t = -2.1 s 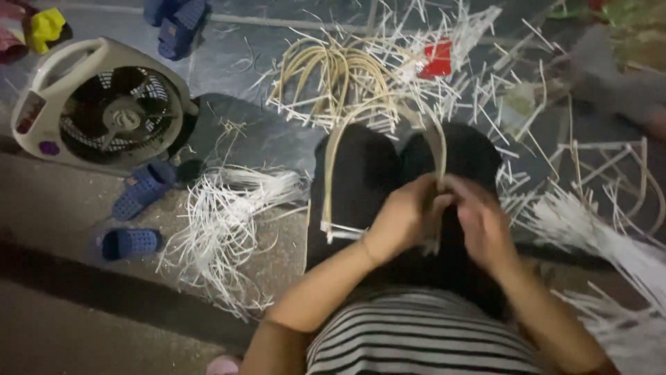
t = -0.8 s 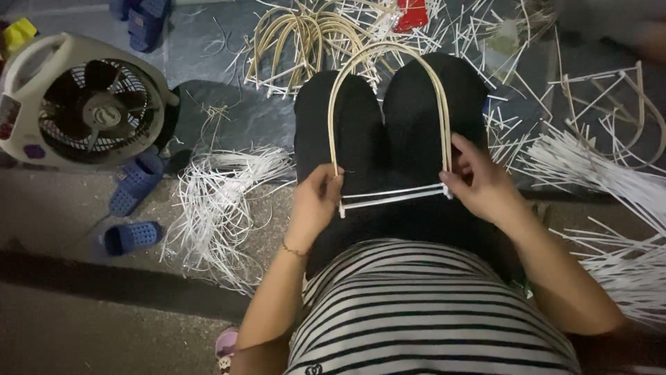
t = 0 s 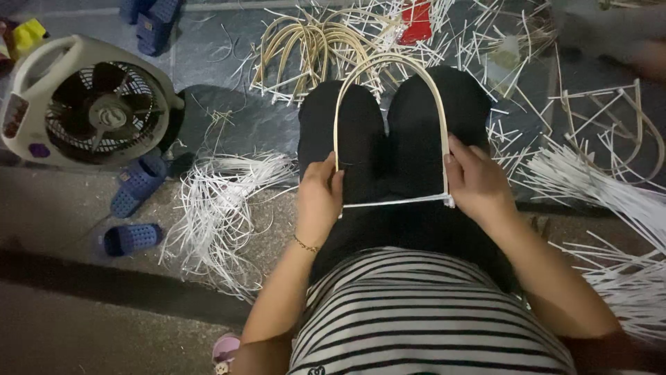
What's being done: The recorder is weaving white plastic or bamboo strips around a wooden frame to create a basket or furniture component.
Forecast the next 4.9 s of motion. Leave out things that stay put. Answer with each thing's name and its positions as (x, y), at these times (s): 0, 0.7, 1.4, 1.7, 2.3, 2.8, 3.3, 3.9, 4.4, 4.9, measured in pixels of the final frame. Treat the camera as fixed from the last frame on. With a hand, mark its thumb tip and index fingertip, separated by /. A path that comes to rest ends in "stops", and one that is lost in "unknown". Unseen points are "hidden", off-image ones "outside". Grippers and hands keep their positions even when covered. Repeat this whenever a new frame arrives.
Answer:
left hand: (340, 173)/(335, 153) (339, 172)/(334, 153) (340, 171)/(335, 152) (340, 172)/(337, 154) (341, 172)/(338, 154) (341, 171)/(337, 153) (341, 171)/(337, 154) (334, 174)/(330, 162) (335, 180)/(330, 167) (334, 172)/(330, 161)

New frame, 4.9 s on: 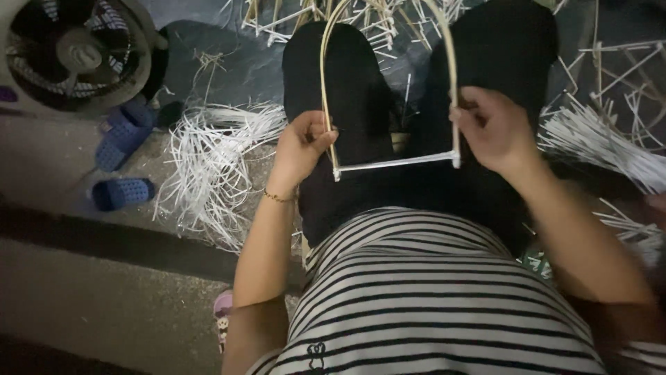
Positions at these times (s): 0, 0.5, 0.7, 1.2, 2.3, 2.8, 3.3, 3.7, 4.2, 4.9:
U-shaped bamboo frame with white crossbars: (391, 77) (399, 58) (396, 55) (395, 73) (391, 71) (396, 60) (399, 60) (407, 61) (398, 91) (388, 104)
left hand: (333, 135)/(328, 122) (339, 91)/(332, 70) (338, 93)/(332, 75) (337, 101)/(329, 73) (352, 74)/(349, 77) (361, 71)/(363, 50) (368, 69)/(370, 47) (370, 66)/(370, 45) (341, 90)/(339, 74) (332, 102)/(328, 87)
right hand: (454, 116)/(458, 103) (454, 92)/(457, 82) (452, 91)/(452, 86) (448, 99)/(453, 77) (395, 68)/(404, 68) (412, 63)/(411, 28) (413, 69)/(417, 23) (419, 68)/(427, 31) (568, 169)/(576, 168) (611, 137)/(616, 140)

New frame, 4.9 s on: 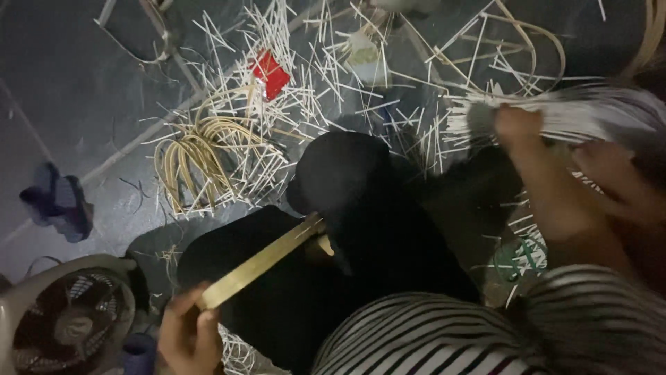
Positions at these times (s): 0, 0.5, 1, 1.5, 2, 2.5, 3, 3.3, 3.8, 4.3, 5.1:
U-shaped bamboo frame with white crossbars: (262, 260) (234, 262) (238, 253) (240, 255) (224, 264) (215, 272) (235, 271) (237, 277) (232, 272) (245, 279) (233, 299)
long white binding strip: hidden hidden hidden (223, 222) (227, 293) (287, 294) (197, 229) (222, 219) (268, 340) (272, 281) (237, 218)
left hand: (205, 309)/(199, 294) (198, 282)/(187, 270) (208, 275)/(194, 263) (217, 277)/(204, 263) (213, 280)/(195, 259) (215, 279)/(199, 260) (225, 288)/(208, 277) (229, 293)/(212, 275) (227, 289)/(217, 271) (245, 298)/(223, 285) (224, 313)/(205, 301)
right hand: (493, 116)/(501, 114) (194, 264)/(198, 254) unknown

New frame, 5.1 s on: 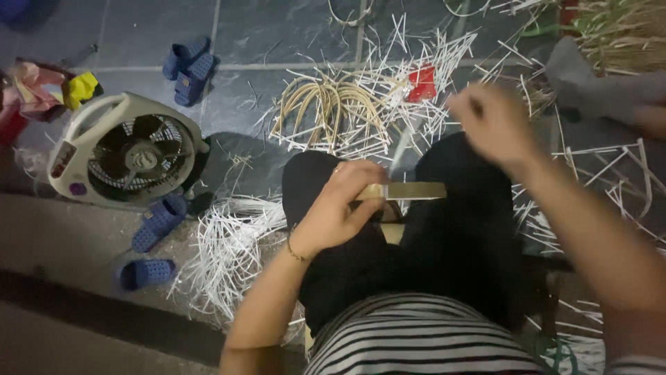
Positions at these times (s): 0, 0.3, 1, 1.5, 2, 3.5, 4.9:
U-shaped bamboo frame with white crossbars: (402, 191) (397, 182) (409, 191) (401, 191) (405, 189) (411, 191) (376, 182)
long white binding strip: (411, 141) (389, 189) (431, 128) (393, 201) (390, 178) (417, 141) (390, 176)
left hand: (379, 198)/(383, 176) (381, 195)/(384, 177) (386, 206)/(390, 182) (387, 201)/(389, 186) (389, 206)/(389, 186) (391, 203)/(398, 182) (375, 187)/(377, 169)
right hand: (446, 107)/(454, 115) (397, 222)/(389, 220) (417, 112)/(415, 119) (400, 224)/(395, 220) (389, 155)/(402, 157) (434, 118)/(446, 125) (385, 184)/(386, 178)

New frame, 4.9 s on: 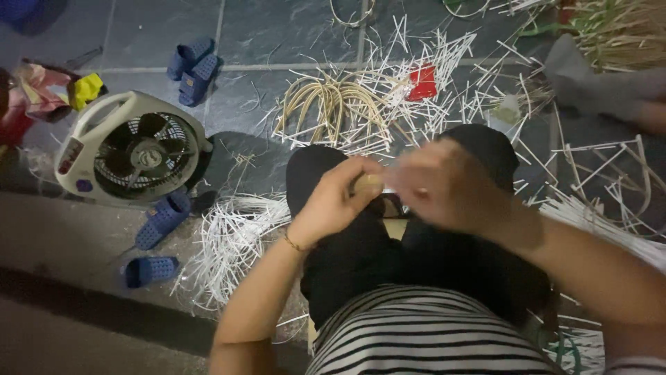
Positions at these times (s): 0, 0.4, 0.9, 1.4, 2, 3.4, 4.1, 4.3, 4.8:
U-shaped bamboo frame with white crossbars: (379, 183) (406, 179) (415, 184) (406, 185) (402, 186) (394, 184) (396, 187) (394, 190) (384, 191)
long white binding strip: (393, 177) (409, 244) (446, 128) (413, 149) (390, 186) (414, 156) (400, 155) (400, 163) (384, 165)
left hand: (378, 188)/(380, 170) (386, 189)/(393, 173) (402, 199)/(397, 175) (393, 196)/(399, 180) (392, 197)/(398, 182) (406, 193)/(380, 173) (405, 197)/(380, 176) (402, 198)/(380, 176) (393, 196)/(368, 174)
right hand: (389, 185)/(389, 179) (393, 232)/(388, 224) (423, 151)/(424, 164) (410, 169)/(415, 175) (411, 201)/(410, 192) (390, 163)/(392, 151) (389, 173)/(383, 157) (390, 181)/(386, 164) (379, 186)/(378, 171)

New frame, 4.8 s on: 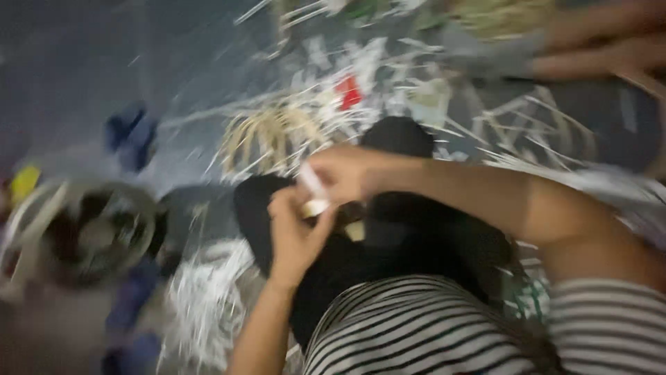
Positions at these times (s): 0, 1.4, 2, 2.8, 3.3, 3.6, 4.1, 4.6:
U-shaped bamboo frame with white crossbars: (323, 205) (341, 189) (325, 182) (335, 192) (289, 180) (381, 181) (372, 171) (411, 170)
long white binding strip: (312, 182) (362, 272) (405, 100) (342, 129) (329, 148) (269, 121) (340, 162) (331, 184)
left hand: (332, 207)/(303, 194) (316, 183)/(309, 177) (335, 198)/(319, 196) (319, 208)/(318, 187) (232, 166)/(233, 145) (288, 187)/(290, 176) (309, 193)/(313, 190) (319, 191)/(321, 187)
right hand: (313, 203)/(309, 189) (374, 199)/(369, 186) (351, 150)/(345, 153) (358, 189)/(355, 196) (381, 135)/(380, 119) (315, 187)/(297, 178) (381, 144)/(377, 154) (338, 201)/(331, 188)

